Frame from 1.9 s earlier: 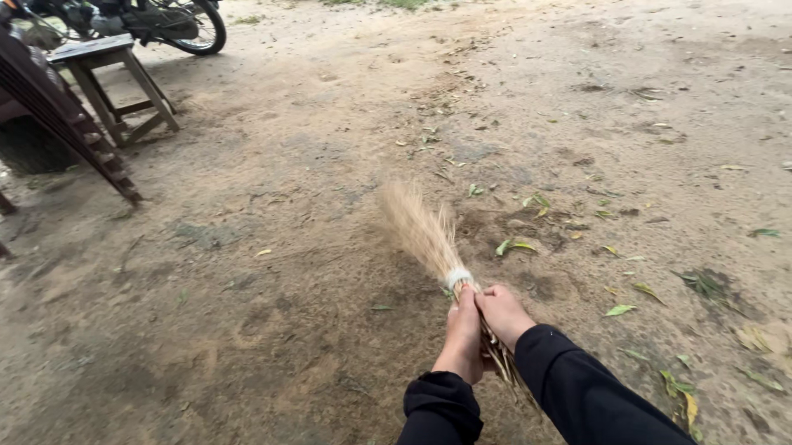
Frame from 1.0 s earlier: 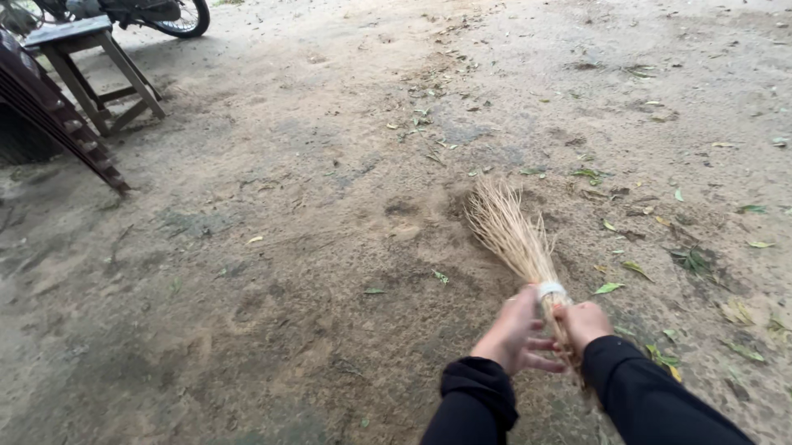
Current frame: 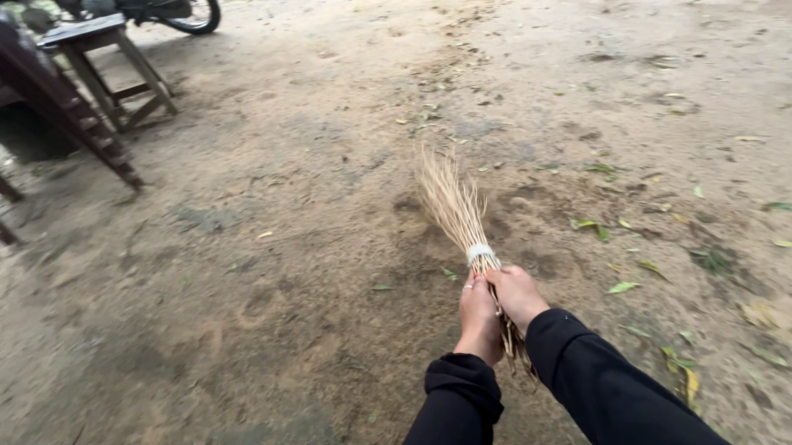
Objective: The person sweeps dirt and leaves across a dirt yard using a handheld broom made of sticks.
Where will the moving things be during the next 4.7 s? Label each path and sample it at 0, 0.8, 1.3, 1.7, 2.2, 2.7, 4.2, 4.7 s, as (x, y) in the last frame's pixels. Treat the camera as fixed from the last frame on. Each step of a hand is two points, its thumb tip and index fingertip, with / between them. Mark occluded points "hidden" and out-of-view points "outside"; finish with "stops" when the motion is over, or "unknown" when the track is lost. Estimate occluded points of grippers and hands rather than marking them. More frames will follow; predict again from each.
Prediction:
stick broom with white binding: (478, 248) (455, 244) (449, 207) (497, 217) (439, 206) (417, 166) (394, 175) (470, 151)
left hand: (479, 276)/(493, 268) (463, 269)/(472, 265) (449, 243)/(466, 235) (483, 243)/(497, 247) (454, 205)/(456, 211) (429, 187)/(430, 193) (415, 184)/(423, 194) (452, 166)/(472, 178)
right hand: (491, 271)/(489, 277) (470, 266)/(464, 273) (456, 240)/(463, 233) (482, 239)/(491, 249) (470, 227)/(471, 244) (435, 198)/(428, 203) (423, 194)/(420, 200) (460, 171)/(466, 177)

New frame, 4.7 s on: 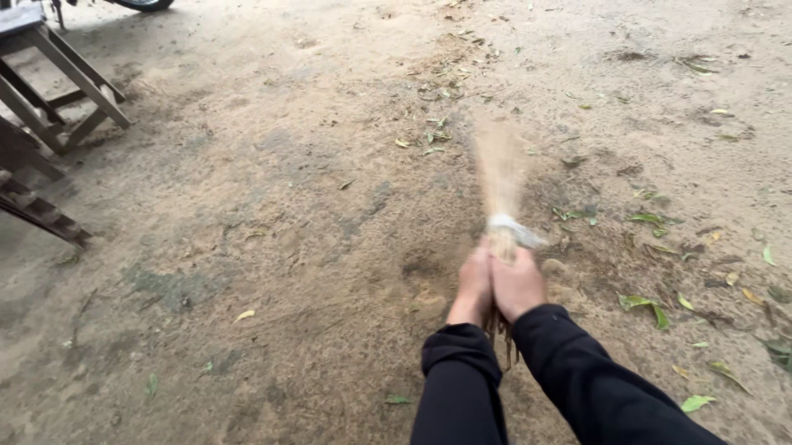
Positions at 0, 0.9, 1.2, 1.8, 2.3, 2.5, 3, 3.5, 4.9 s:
stick broom with white binding: (501, 219) (407, 220) (458, 216) (461, 191) (417, 181) (463, 163) (435, 139) (493, 130) (472, 111)
left hand: (479, 238)/(501, 248) (427, 239)/(449, 237) (445, 230)/(466, 234) (449, 202)/(467, 208) (424, 186)/(446, 194) (459, 176)/(479, 186) (457, 146)/(465, 153) (476, 153)/(479, 157) (462, 129)/(470, 138)
right hand: (491, 252)/(496, 252) (435, 251)/(431, 250) (460, 243)/(461, 248) (481, 217)/(477, 227) (448, 207)/(443, 207) (481, 192)/(480, 201) (462, 164)/(457, 172) (474, 152)/(483, 156) (458, 133)/(470, 133)

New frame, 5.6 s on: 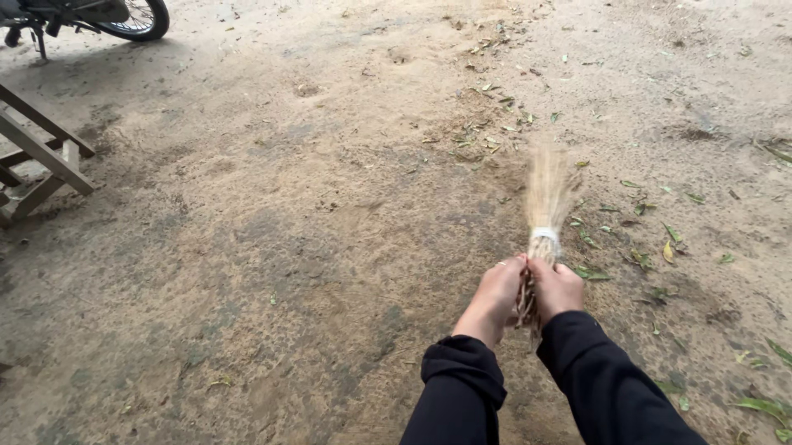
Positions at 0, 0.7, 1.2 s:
stick broom with white binding: (544, 230) (528, 214) (474, 203)
left hand: (512, 257)/(526, 268) (505, 239)/(518, 252) (490, 208)/(499, 216)
right hand: (530, 259)/(526, 268) (529, 246)/(521, 254) (506, 226)/(499, 237)

